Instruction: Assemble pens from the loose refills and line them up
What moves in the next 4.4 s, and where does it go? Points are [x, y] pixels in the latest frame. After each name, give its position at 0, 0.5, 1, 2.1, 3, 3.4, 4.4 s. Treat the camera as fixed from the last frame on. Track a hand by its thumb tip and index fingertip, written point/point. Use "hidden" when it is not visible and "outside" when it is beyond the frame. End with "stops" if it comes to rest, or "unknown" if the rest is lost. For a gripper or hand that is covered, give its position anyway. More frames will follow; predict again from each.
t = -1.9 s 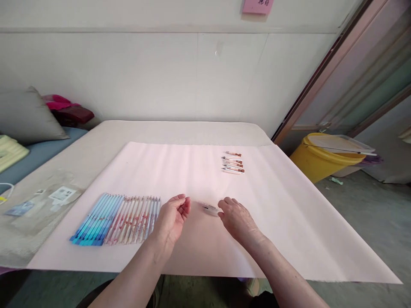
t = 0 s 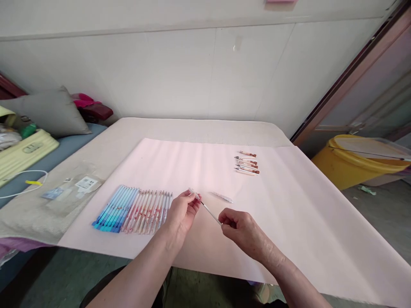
white pen front section: [195, 196] [205, 198] [202, 197] [183, 188] [192, 190] [193, 188] [196, 188]
thin pen refill: [212, 214] [216, 209] [212, 206] [197, 193] hidden hidden hidden
white patterned pen barrel: [222, 197] [222, 197] [222, 197] [217, 197] [214, 202] stops
left hand: [196, 194]/[193, 191] [210, 200]/[206, 198] [208, 201]/[204, 198] [188, 189]/[184, 187] [199, 191]/[196, 190] [200, 190]/[197, 189] [204, 190]/[202, 190]
right hand: [229, 227]/[225, 229] [225, 213]/[220, 217] [223, 212]/[225, 215] [227, 203]/[226, 205] [225, 206]/[219, 209] [223, 205]/[218, 210] [223, 208]/[220, 207]

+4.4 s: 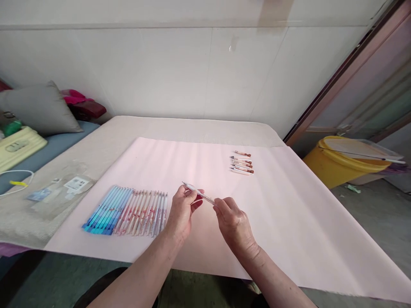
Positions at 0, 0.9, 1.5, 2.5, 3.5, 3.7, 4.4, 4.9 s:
white pen front section: [191, 187] [189, 188] [193, 187] [194, 188] [171, 204] stops
white patterned pen barrel: [208, 199] [206, 201] [212, 208] [206, 211] [173, 221] [169, 221] stops
left hand: [199, 190]/[197, 190] [195, 188]/[191, 188] [198, 190]/[195, 187] [198, 188]/[197, 187] [240, 248]/[240, 246] [240, 248]/[240, 250] stops
right hand: [217, 208]/[214, 207] [215, 208]/[211, 207] [216, 205]/[212, 207] [210, 213]/[205, 220] [174, 230]/[172, 222] [169, 226]/[169, 220] [169, 234]/[164, 230] [171, 233]/[166, 232]

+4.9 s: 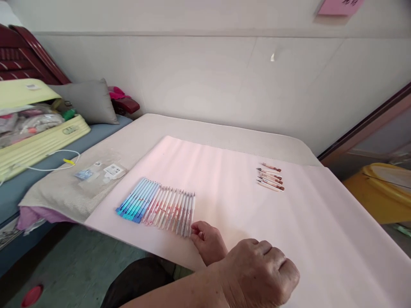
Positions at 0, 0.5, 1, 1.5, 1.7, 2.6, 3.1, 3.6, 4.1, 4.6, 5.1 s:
cream pen front section: [263, 184] [263, 184] hidden hidden hidden [250, 206] [241, 207] [221, 194] [223, 194] [237, 199] [238, 202]
thin pen refill: hidden hidden hidden hidden hidden [248, 204] [238, 201] [245, 207] [242, 207] [252, 210] [250, 212]
left hand: [282, 271]/[281, 272] [268, 244]/[273, 248] [259, 234]/[267, 235] [259, 234]/[264, 233] [258, 234]/[264, 232] [241, 206]/[240, 204] [237, 201]/[235, 200] [216, 189]/[215, 189] [222, 189]/[219, 189] [238, 196]/[238, 198] [239, 198]/[241, 203]

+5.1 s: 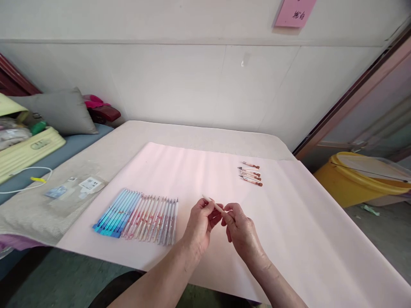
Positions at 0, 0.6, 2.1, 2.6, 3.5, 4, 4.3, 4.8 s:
cream pen front section: [214, 204] [214, 205] [195, 193] [196, 194] [198, 194] stops
thin pen refill: [225, 213] [217, 215] [211, 199] [211, 200] [214, 201] stops
pen barrel with brown end: hidden hidden [253, 196] [250, 201] [250, 200] [244, 200] [239, 198] [237, 197]
left hand: [214, 201]/[216, 205] [213, 200]/[214, 205] [197, 190]/[196, 191] [197, 191]/[197, 192] [199, 192]/[200, 194] stops
right hand: [224, 211]/[223, 213] [224, 214]/[223, 214] [258, 195]/[254, 196] [257, 205]/[256, 209] [257, 201]/[254, 206] [251, 202]/[246, 203] [249, 200]/[241, 197] [241, 201]/[234, 198]

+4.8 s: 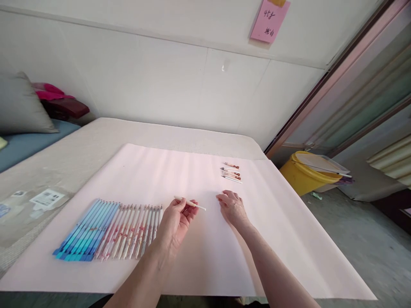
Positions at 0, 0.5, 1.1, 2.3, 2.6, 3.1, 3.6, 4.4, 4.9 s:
right hand: [224, 201]/[217, 199] [225, 201]/[219, 198] [222, 199]/[217, 199] [221, 202]/[217, 202] [220, 199]/[216, 199] [220, 199]/[216, 199] [218, 199]/[212, 195] [211, 201]/[206, 197] [210, 202]/[208, 198]

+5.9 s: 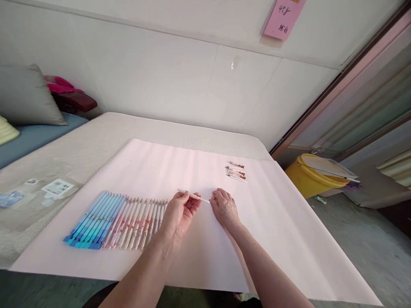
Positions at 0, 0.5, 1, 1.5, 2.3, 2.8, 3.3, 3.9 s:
cream pen front section: [190, 194] [187, 192] [186, 191] [186, 192] [186, 192] [185, 192] [181, 190] [184, 188]
thin pen refill: [205, 200] [201, 198] [200, 197] [200, 197] [200, 197] [200, 197] [195, 194] [196, 194]
left hand: [189, 192]/[189, 193] [186, 191]/[187, 192] [185, 189]/[186, 191] [185, 191]/[185, 191] [185, 190]/[185, 191] [185, 191]/[184, 191] [181, 188]/[180, 188] [184, 183]/[182, 186]
right hand: [213, 199]/[212, 196] [215, 194]/[211, 193] [213, 194]/[212, 194] [211, 196]/[205, 190] [210, 195]/[207, 191] [210, 197]/[206, 193] [209, 194]/[204, 187] [208, 202]/[201, 196]

